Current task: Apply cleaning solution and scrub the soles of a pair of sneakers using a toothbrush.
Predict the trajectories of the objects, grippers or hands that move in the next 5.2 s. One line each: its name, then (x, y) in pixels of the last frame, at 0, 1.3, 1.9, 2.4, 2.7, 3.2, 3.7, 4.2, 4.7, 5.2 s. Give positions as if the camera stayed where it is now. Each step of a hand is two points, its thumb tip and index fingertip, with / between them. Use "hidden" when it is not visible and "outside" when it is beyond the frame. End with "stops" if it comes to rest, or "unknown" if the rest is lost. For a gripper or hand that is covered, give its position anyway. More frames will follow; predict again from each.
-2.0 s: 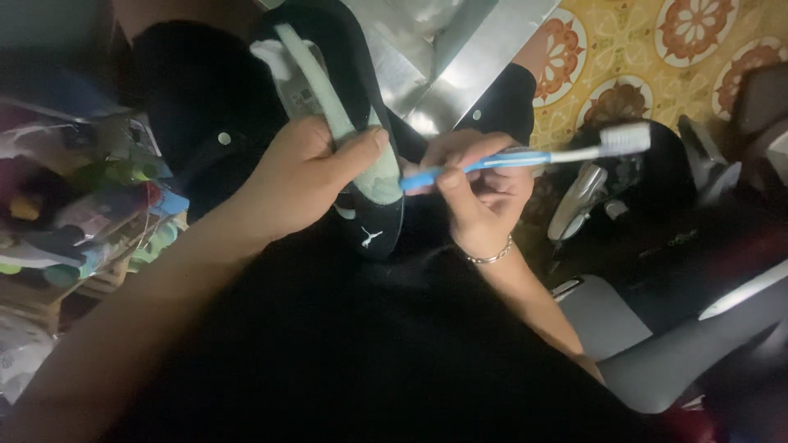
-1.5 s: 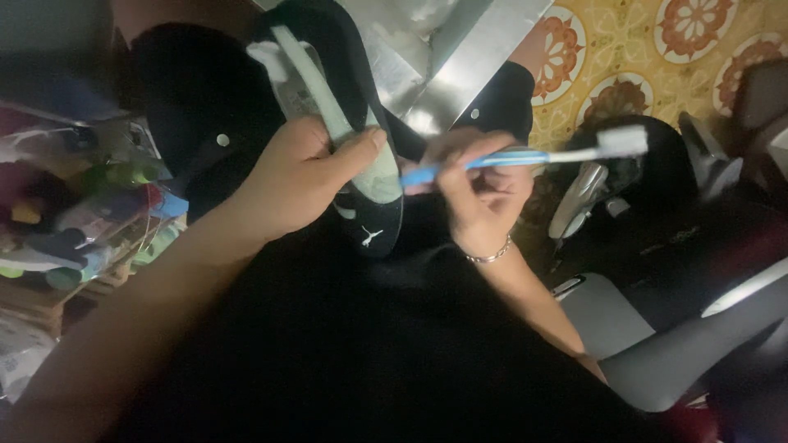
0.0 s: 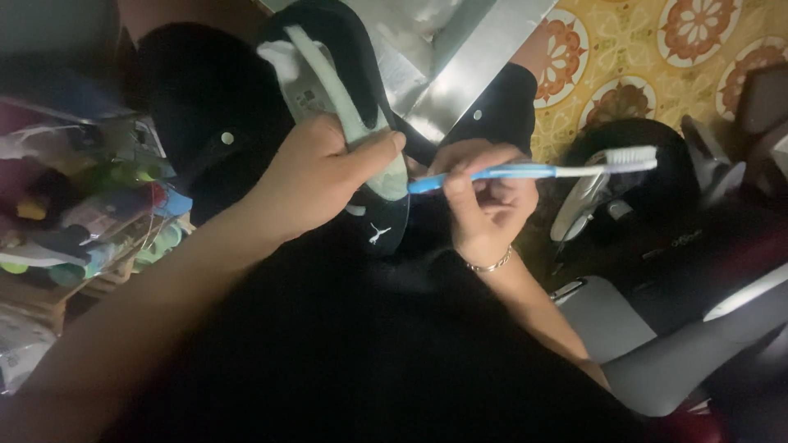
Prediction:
black sneaker with pale green insole: (348, 121) (348, 121) (344, 121) outside outside outside outside (315, 100) (332, 101) (327, 98)
blue and white toothbrush: (533, 170) (528, 171) (519, 178) outside outside outside outside (535, 59) (511, 138) (512, 137)
left hand: (393, 148)/(390, 170) (394, 146)/(391, 168) (392, 145)/(391, 165) outside/(343, 27) outside/(344, 16) outside/(353, 10) outside/(341, 22) (366, 118)/(360, 147) (381, 118)/(378, 139) (378, 121)/(376, 144)
right hand: (445, 182)/(462, 174) (435, 183)/(455, 175) (436, 179)/(455, 172) outside outside outside outside (471, 54)/(478, 53) (443, 139)/(453, 136) (434, 144)/(451, 140)

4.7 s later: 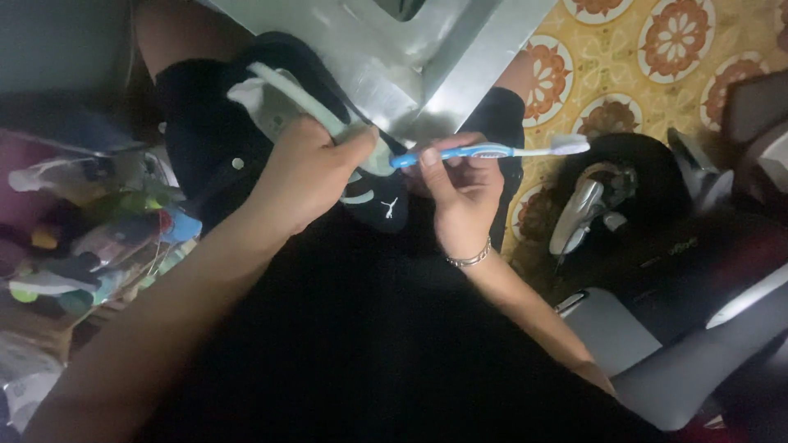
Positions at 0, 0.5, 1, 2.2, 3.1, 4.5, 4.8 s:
blue and white toothbrush: (490, 150) (491, 149) (489, 152) (493, 150) (483, 160) stops
left hand: (371, 137)/(369, 155) (369, 139)/(368, 160) (368, 143)/(363, 171) (369, 142)/(365, 164) (367, 141)/(364, 167) stops
right hand: (428, 153)/(438, 150) (421, 158)/(436, 154) (416, 164)/(430, 159) (417, 161)/(432, 155) (412, 168)/(428, 161) (404, 166)/(420, 158) (401, 168)/(418, 159)

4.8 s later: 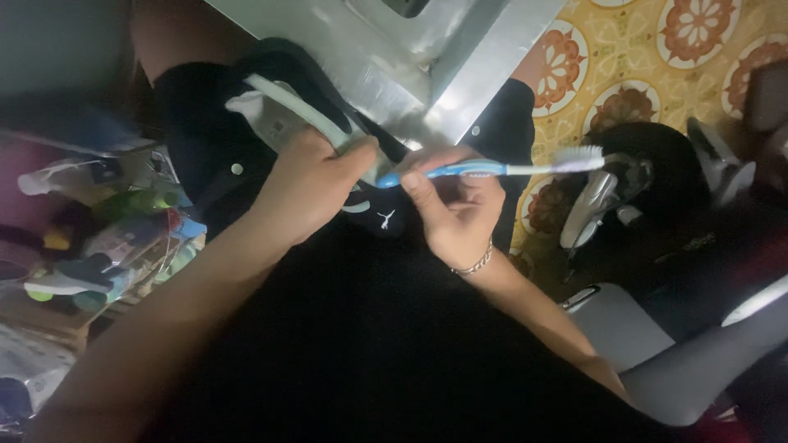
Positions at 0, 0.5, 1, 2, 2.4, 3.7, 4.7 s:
blue and white toothbrush: (489, 169) (490, 172) (491, 174) (482, 172) (488, 168) (491, 157) (497, 154)

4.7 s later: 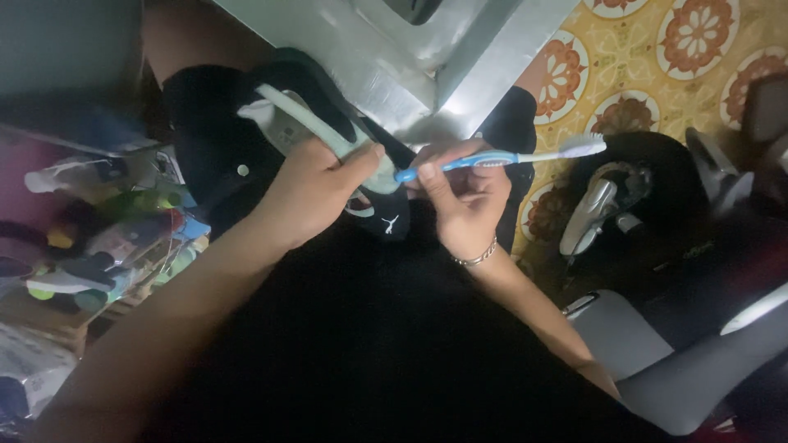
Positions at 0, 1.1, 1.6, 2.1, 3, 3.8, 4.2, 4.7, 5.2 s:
black sneaker with pale green insole: (329, 137) (325, 136) (326, 136) (326, 133) outside outside outside (297, 54) (336, 101)
blue and white toothbrush: (500, 158) (494, 167) (492, 164) (495, 154) outside outside outside outside (523, 147)
left hand: (375, 156)/(376, 175) (374, 151)/(375, 170) (372, 154)/(372, 174) (373, 155)/(373, 178) outside/(317, 13) outside outside/(315, 12) (335, 57)/(352, 98) (382, 113)/(381, 125)
right hand: (420, 170)/(438, 164) (418, 171)/(434, 164) (414, 171)/(433, 165) (411, 173)/(427, 166) outside outside outside outside (456, 136)/(469, 132)

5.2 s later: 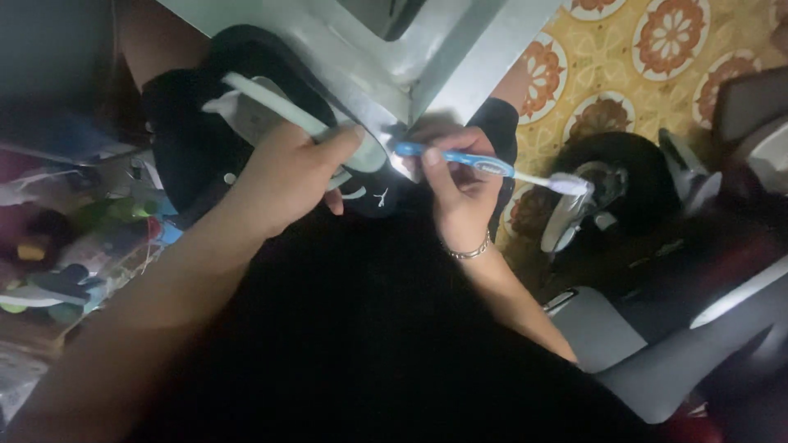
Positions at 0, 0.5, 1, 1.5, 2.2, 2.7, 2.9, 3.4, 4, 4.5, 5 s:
blue and white toothbrush: (491, 164) (479, 155) (480, 153) (482, 153) (481, 153) (475, 154) (479, 149) (519, 136) (444, 161) (454, 148) (445, 166)
left hand: (353, 133)/(354, 142) (357, 129)/(359, 142) (356, 130)/(350, 160) (356, 128)/(347, 144) (356, 129)/(349, 163) (356, 129)/(344, 171) (357, 129)/(348, 166) (356, 130)/(349, 151) (357, 131)/(349, 159) (358, 130)/(348, 164) (358, 131)/(351, 151)
right hand: (427, 153)/(440, 149) (416, 148)/(431, 146) (418, 146)/(434, 146) (416, 147)/(432, 147) (417, 147)/(434, 148) (413, 149)/(430, 147) (413, 146)/(432, 146) (500, 154)/(517, 140) (451, 166)/(458, 160) (462, 156)/(470, 151) (452, 166)/(459, 161)

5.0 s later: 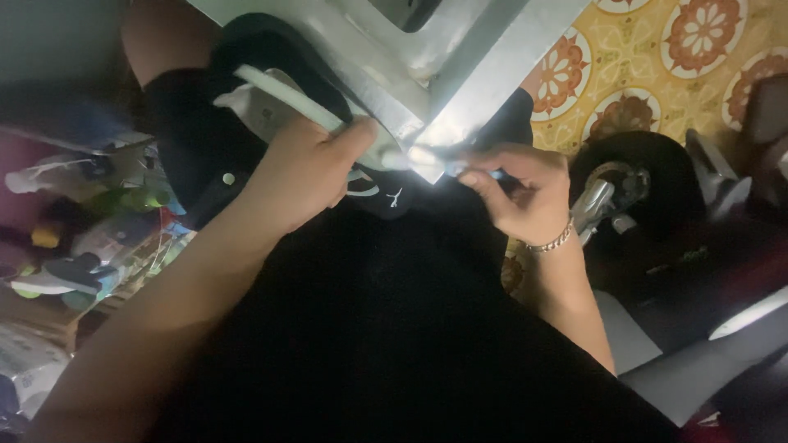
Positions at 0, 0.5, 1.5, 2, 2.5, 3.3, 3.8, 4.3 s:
black sneaker with pale green insole: (319, 112) (318, 112) (202, 21) (230, 6) (212, 2) outside outside outside
blue and white toothbrush: (461, 167) (473, 152) outside outside outside (447, 2) (438, 18) (449, 11)
left hand: (371, 129)/(363, 150) (371, 127)/(364, 150) (278, 50)/(283, 94) (279, 8)/(288, 53) (269, 1)/(288, 49) (281, 2)/(284, 38) (294, 1)/(292, 40) outside/(293, 43)
right hand: (468, 168)/(475, 163) (479, 158)/(488, 153) outside outside unknown

